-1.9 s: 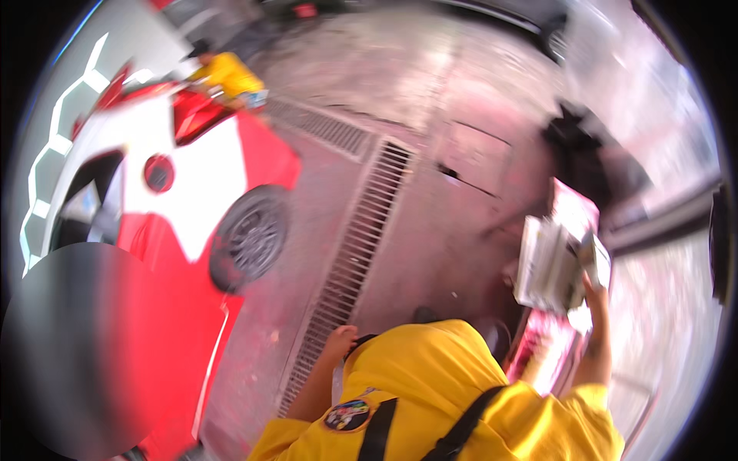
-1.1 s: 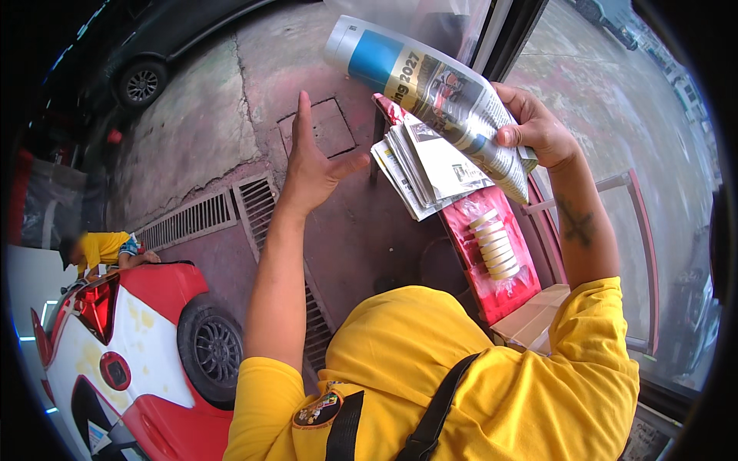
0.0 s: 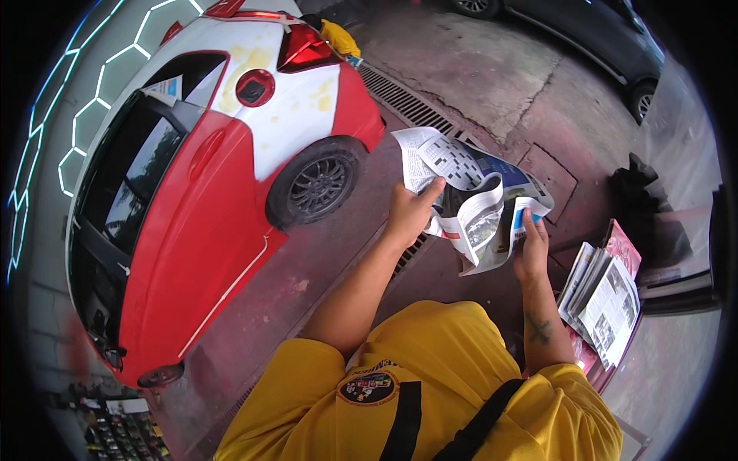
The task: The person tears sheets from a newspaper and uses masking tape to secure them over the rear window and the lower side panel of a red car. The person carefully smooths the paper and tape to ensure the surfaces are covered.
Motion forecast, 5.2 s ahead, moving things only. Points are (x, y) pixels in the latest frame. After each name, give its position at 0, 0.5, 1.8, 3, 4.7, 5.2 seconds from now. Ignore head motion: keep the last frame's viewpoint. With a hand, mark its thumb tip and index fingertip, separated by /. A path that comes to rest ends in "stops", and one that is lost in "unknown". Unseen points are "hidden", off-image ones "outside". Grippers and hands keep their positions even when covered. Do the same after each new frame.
newspaper sheet with 'Kiss of Life' headline: (473, 202) (314, 284) (309, 274) (333, 276) (229, 312) (285, 277)
newspaper sheet with 'Greased Lightning' headline: hidden hidden hidden hidden (296, 263) (337, 197)
roll of masking tape: hidden hidden (344, 260) (383, 118) (256, 162) (366, 56)
left hand: (438, 178)/(438, 173) (262, 318)/(262, 309) (285, 291)/(315, 271) (291, 271)/(278, 258) (192, 251)/(190, 245) (246, 307)/(245, 306)
right hand: (527, 211)/(519, 202) (395, 247)/(392, 250) (329, 312)/(325, 286) (370, 131)/(366, 129) (255, 250)/(233, 216) (345, 90)/(354, 106)

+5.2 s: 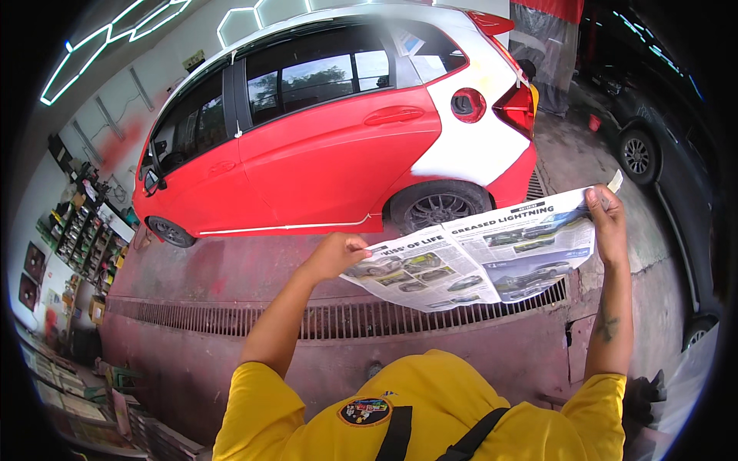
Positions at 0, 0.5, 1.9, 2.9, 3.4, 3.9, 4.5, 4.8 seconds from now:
newspaper sheet with 'Kiss of Life' headline: (444, 263) (392, 232) (419, 209) (358, 299) (366, 230) (320, 133) (297, 115) (277, 139)
newspaper sheet with 'Greased Lightning' headline: (525, 244) (553, 222) outside hidden hidden hidden hidden hidden
roll of masking tape: (611, 184) hidden hidden (376, 242) (407, 130) (408, 70) (377, 64) (342, 66)
left hand: (369, 253)/(367, 252) (320, 170)/(323, 176) (431, 173)/(424, 162) (351, 326)/(345, 284) (302, 273)/(302, 270) (251, 133)/(251, 129) (238, 130)/(236, 127) (233, 171)/(233, 171)
right hand: (587, 191)/(581, 203) (631, 195)/(622, 197) outside (374, 292)/(373, 283) (399, 154)/(398, 145) (395, 89)/(401, 88) (367, 85)/(369, 82) (338, 87)/(337, 84)

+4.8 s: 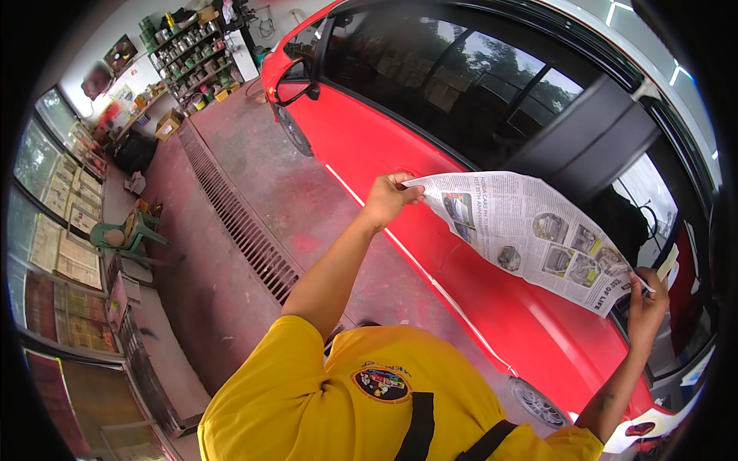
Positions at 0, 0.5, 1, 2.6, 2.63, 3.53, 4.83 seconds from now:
newspaper sheet with 'Kiss of Life' headline: (525, 236) (454, 178) (424, 149) (423, 137) (424, 137) (431, 136) (437, 135)
roll of masking tape: (666, 267) (624, 186) (593, 190) (589, 208) (591, 209) (567, 242) (530, 222)
left hand: (421, 186)/(422, 184) (364, 131)/(364, 129) (366, 94)/(368, 92) (359, 63)/(371, 58) (359, 64)/(372, 59) (366, 77)/(374, 60) (448, 143)/(463, 103)
right hand: (637, 277)/(641, 270) (597, 216)/(595, 199) (566, 215)/(562, 195) (559, 216)/(556, 188) (559, 217)/(556, 189) (523, 206)/(559, 187) (504, 174)/(539, 162)

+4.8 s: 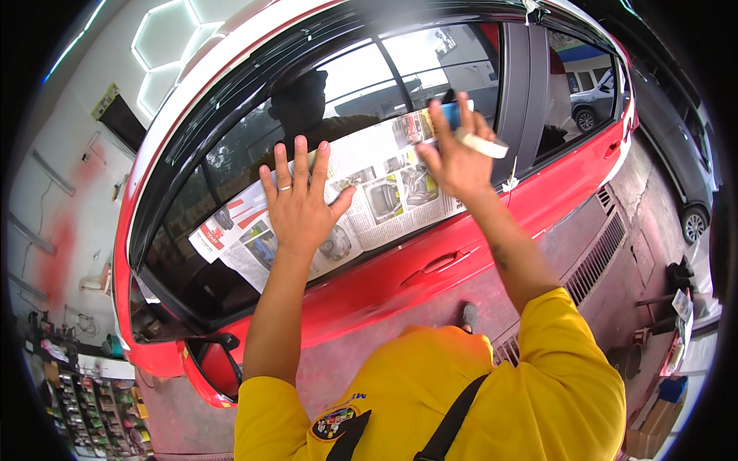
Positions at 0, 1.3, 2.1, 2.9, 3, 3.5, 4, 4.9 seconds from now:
newspaper sheet with 'Kiss of Life' headline: (340, 196) (388, 263) (426, 302) (316, 223) (319, 220) (336, 210) (329, 219) (333, 213)
roll of masking tape: (482, 144) (469, 305) (529, 177) (429, 102) (428, 98) (480, 159) (330, 131) (329, 147)
left hand: (350, 190)/(325, 143) (394, 245)/(374, 204) (368, 298)/(381, 256) (364, 199)/(346, 169) (362, 187)/(344, 155) (355, 187)/(331, 154) (366, 185)/(339, 150) (259, 194)/(254, 192)
right hand: (417, 147)/(429, 105) (443, 364)/(433, 347) (497, 231)/(505, 219) (389, 147)/(403, 139) (389, 143)/(404, 134) (419, 165)/(419, 127) (350, 162)/(339, 151) (340, 177)/(354, 157)

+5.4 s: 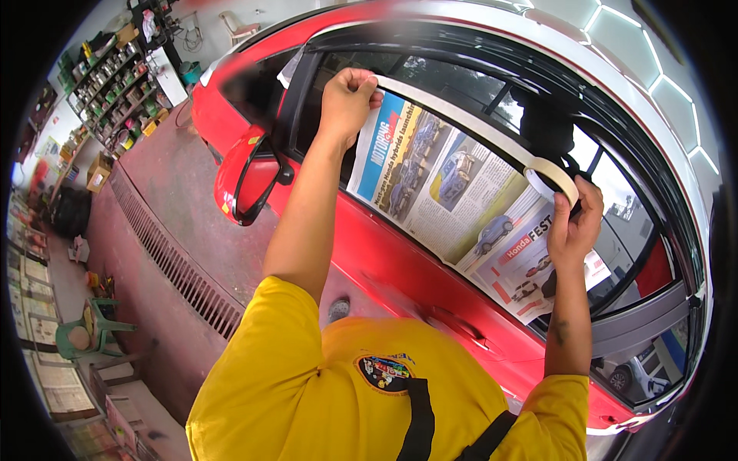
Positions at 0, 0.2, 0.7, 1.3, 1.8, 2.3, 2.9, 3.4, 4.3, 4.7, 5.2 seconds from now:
newspaper sheet with 'Kiss of Life' headline: (467, 202) (467, 202) (468, 203) (467, 205) (468, 201) (470, 216) (458, 206) (477, 218) (468, 205) (462, 205) (479, 211)
roll of masking tape: (551, 183) (552, 184) (543, 194) (547, 194) (543, 203) (553, 239) (567, 227) (623, 334) (624, 298) (589, 379) (510, 419)
left hand: (375, 77)/(376, 79) (375, 80)/(376, 82) (373, 87)/(373, 87) (376, 86)/(375, 87) (368, 87)/(342, 84) (428, 146)/(379, 89) (474, 186)/(442, 112) (495, 204)/(475, 129) (576, 292)/(609, 263) (566, 281)/(593, 241) (379, 97)/(357, 87)
right hand: (555, 194)/(576, 179) (554, 193)/(578, 177) (551, 200)/(571, 188) (557, 199)/(583, 184) (540, 211)/(557, 192) (541, 259)/(545, 230) (564, 246)/(561, 211) (614, 344)/(616, 319) (619, 309)/(621, 289) (600, 381)/(602, 371) (533, 414)/(541, 410)

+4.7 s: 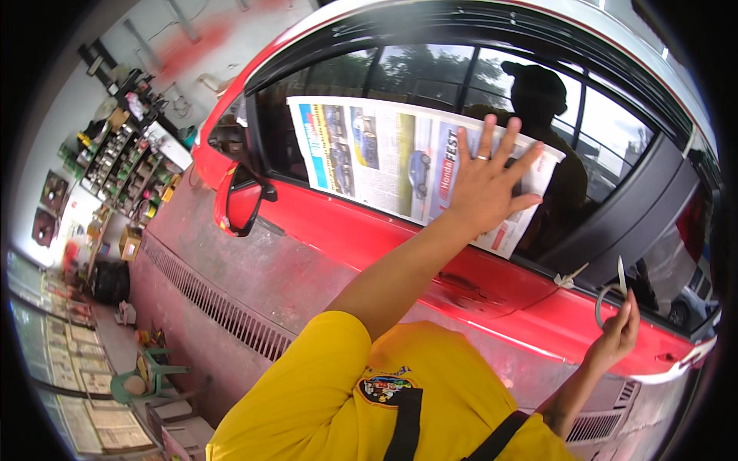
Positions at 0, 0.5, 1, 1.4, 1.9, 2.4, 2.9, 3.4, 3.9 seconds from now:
newspaper sheet with 'Kiss of Life' headline: (415, 171) (421, 167) (401, 163) (391, 161) (399, 161) (376, 158) (273, 283) (249, 316) (242, 295)
roll of masking tape: (611, 305) (533, 375) (455, 403) (455, 394) (473, 365) (484, 339) (362, 314) (325, 387) (259, 336)
left hand: (527, 197)/(530, 142) (304, 111)/(288, 110) (316, 107)/(305, 108) (318, 110)/(309, 107) (307, 109)/(304, 109) (287, 115)/(287, 117) (222, 329)/(202, 318) (207, 356)/(189, 343) (226, 289)/(232, 273)
right hand: (624, 303)/(625, 291) (555, 363)/(568, 357) (475, 393)/(497, 390) (472, 382)/(497, 379) (490, 348)/(513, 343) (513, 332)/(521, 319) (354, 309)/(332, 277) (313, 369)/(305, 354) (259, 320)/(261, 315)

